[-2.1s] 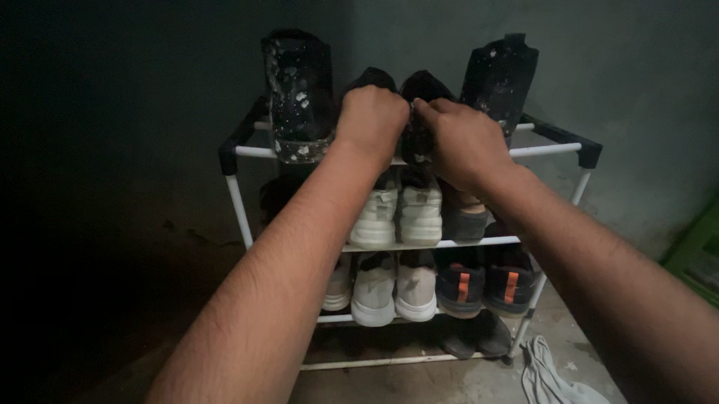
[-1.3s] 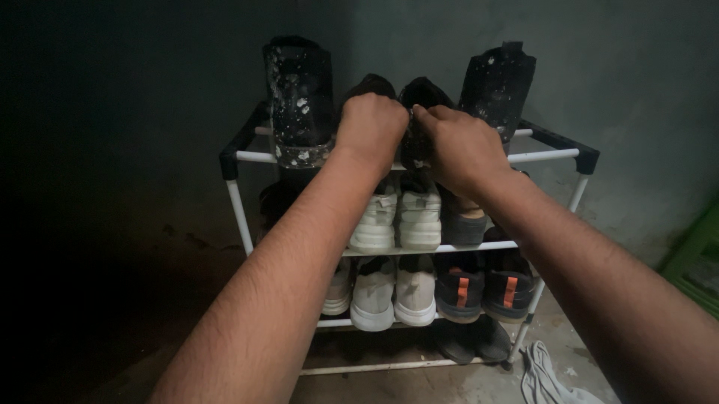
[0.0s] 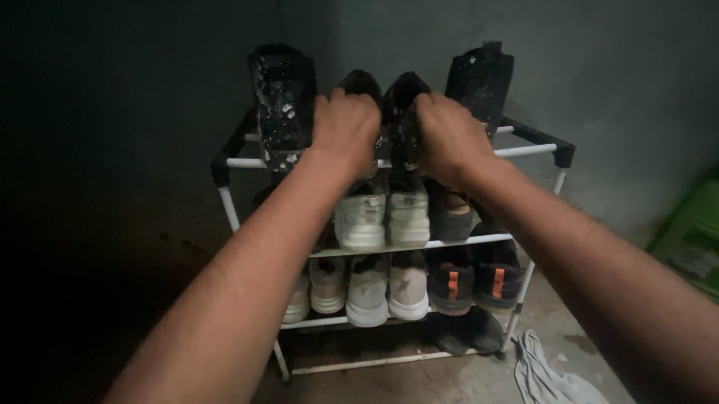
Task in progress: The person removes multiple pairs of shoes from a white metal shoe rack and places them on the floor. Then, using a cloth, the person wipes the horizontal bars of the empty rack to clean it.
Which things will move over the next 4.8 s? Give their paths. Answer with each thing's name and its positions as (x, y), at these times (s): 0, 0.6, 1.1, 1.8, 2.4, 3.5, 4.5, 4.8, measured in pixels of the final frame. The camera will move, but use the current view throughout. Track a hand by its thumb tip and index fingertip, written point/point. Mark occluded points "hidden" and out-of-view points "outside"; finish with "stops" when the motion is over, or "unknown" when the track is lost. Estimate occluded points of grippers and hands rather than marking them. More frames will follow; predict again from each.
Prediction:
black lace-up dress shoe: (357, 92) (346, 134) (334, 200) outside outside outside outside outside
black lace-up dress shoe: (406, 112) (404, 134) (416, 186) outside outside outside outside outside
light grey cloth: (550, 376) (550, 376) (550, 376) (550, 376) (550, 376) (550, 376) (550, 376) outside
left hand: (358, 153)/(357, 115) (365, 214)/(374, 187) (368, 303)/(384, 280) outside outside outside outside outside
right hand: (421, 156)/(420, 115) (431, 203)/(421, 166) (426, 295)/(421, 263) outside outside outside outside/(499, 384) outside

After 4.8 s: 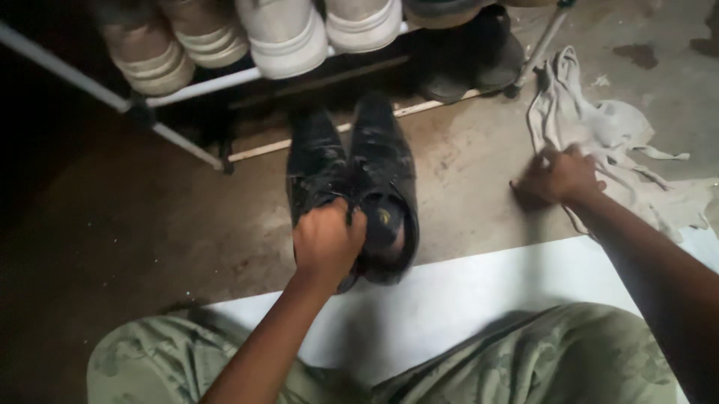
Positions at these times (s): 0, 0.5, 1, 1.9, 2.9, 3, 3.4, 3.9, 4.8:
black lace-up dress shoe: (319, 177) (663, 91) outside (712, 120) outside stops
black lace-up dress shoe: (383, 185) (686, 162) outside (709, 169) stops
light grey cloth: (612, 151) (554, 192) (477, 246) (445, 238) (448, 252) (434, 262) (426, 244) stops
left hand: (359, 212)/(344, 219) (586, 181)/(539, 197) (689, 166)/(647, 172) (649, 206)/(627, 190) (468, 183)/(475, 180) (457, 197)/(464, 204) (514, 118)/(480, 125) unknown
right hand: (523, 183)/(536, 161) (539, 209)/(517, 192) (476, 214)/(506, 168) (473, 195)/(514, 162) (584, 185)/(601, 180) (581, 185)/(612, 171) (624, 102)/(638, 102) unknown

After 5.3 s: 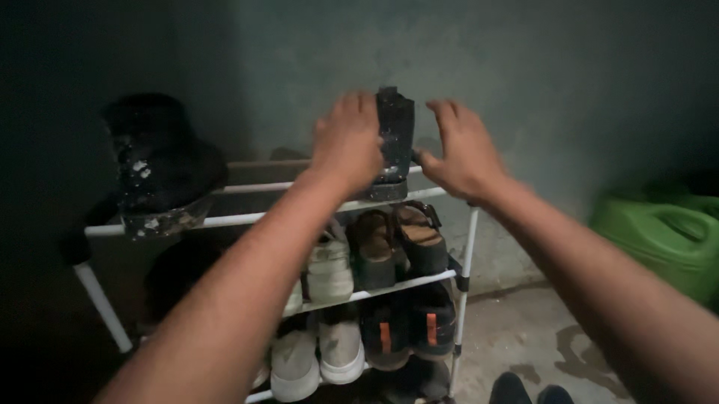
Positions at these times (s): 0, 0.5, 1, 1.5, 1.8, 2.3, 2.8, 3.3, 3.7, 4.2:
paint-spattered black boot: (161, 164) (169, 148) (178, 186) (275, 168) (426, 183) (632, 305) outside outside outside outside
paint-spattered black boot: (390, 140) (382, 148) (369, 149) (415, 176) (537, 202) outside outside outside outside outside
left hand: (377, 148)/(369, 98) (242, 127)/(218, 109) (203, 172)/(185, 140) (312, 155)/(299, 144) (456, 180)/(449, 165) (698, 355)/(706, 353) outside outside outside outside
right hand: (421, 153)/(434, 101) (378, 164)/(389, 103) (378, 164)/(396, 124) (427, 187)/(434, 167) (544, 209)/(553, 197) outside outside outside outside outside

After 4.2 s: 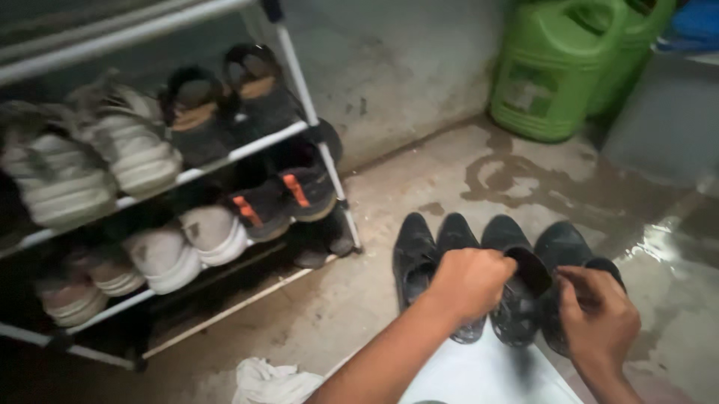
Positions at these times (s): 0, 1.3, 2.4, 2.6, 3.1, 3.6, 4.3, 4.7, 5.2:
white lace-up sneaker: (54, 168) (54, 168) (42, 131) (41, 125) (40, 138) (9, 171) (15, 168) (20, 184) (164, 250)
white lace-up sneaker: (129, 140) (129, 140) (128, 132) (125, 128) (111, 123) (87, 159) (62, 138) (35, 150) (190, 217)
left hand: (502, 278)/(503, 275) (121, 204)/(113, 197) (159, 146)/(116, 122) (150, 153)/(122, 143) (149, 161)/(120, 128) (131, 199)/(123, 184) (150, 218)/(154, 226) (160, 250)/(157, 242) (289, 319)/(272, 314)
right hand: (564, 278)/(563, 267) (187, 235)/(194, 221) (224, 240)/(229, 220) (235, 240)/(238, 223) (235, 235)/(239, 219) (123, 203)/(132, 188) (95, 194)/(145, 176) (114, 214)/(151, 206) (242, 277)/(275, 274)

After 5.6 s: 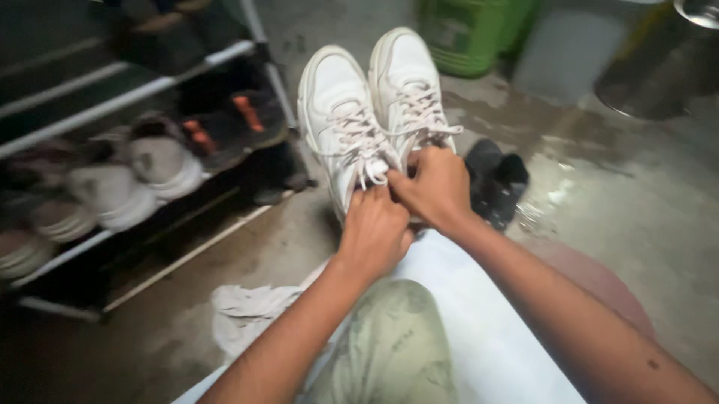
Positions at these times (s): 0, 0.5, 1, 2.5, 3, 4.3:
white lace-up sneaker: (346, 129) (537, 157) (593, 246) (546, 237) stops
white lace-up sneaker: (413, 103) (633, 166) (653, 261) (599, 254) stops
pair of black sandals with tan insoles: outside outside outside outside outside (165, 4)
left hand: (409, 230)/(396, 222) (576, 285)/(570, 218) (578, 306)/(585, 248) (240, 137)/(220, 93) (88, 121)/(52, 96) (71, 128)/(68, 119)
right hand: (390, 173)/(410, 177) (573, 197)/(583, 213) (615, 263)/(632, 273) (237, 101)/(253, 65) (96, 63)/(115, 31) outside

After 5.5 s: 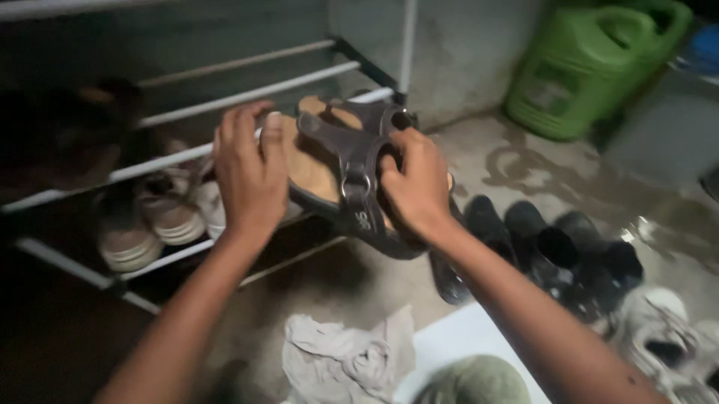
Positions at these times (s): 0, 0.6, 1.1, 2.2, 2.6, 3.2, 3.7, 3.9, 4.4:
pair of black sandals with tan insoles: (359, 174) (645, 316) outside outside hidden hidden hidden hidden hidden
left hand: (272, 123)/(266, 110) (685, 382)/(683, 323) outside (564, 330)/(550, 286) (396, 291)/(393, 256) (186, 261)/(158, 232) (172, 252)/(137, 206) (177, 242)/(155, 204) (184, 223)/(169, 219)
right hand: (390, 158)/(389, 139) (652, 341)/(658, 326) outside (583, 299)/(580, 290) (399, 267)/(394, 254) (189, 277)/(187, 252) (202, 260)/(193, 210) (210, 265)/(196, 210) (216, 267)/(208, 215)

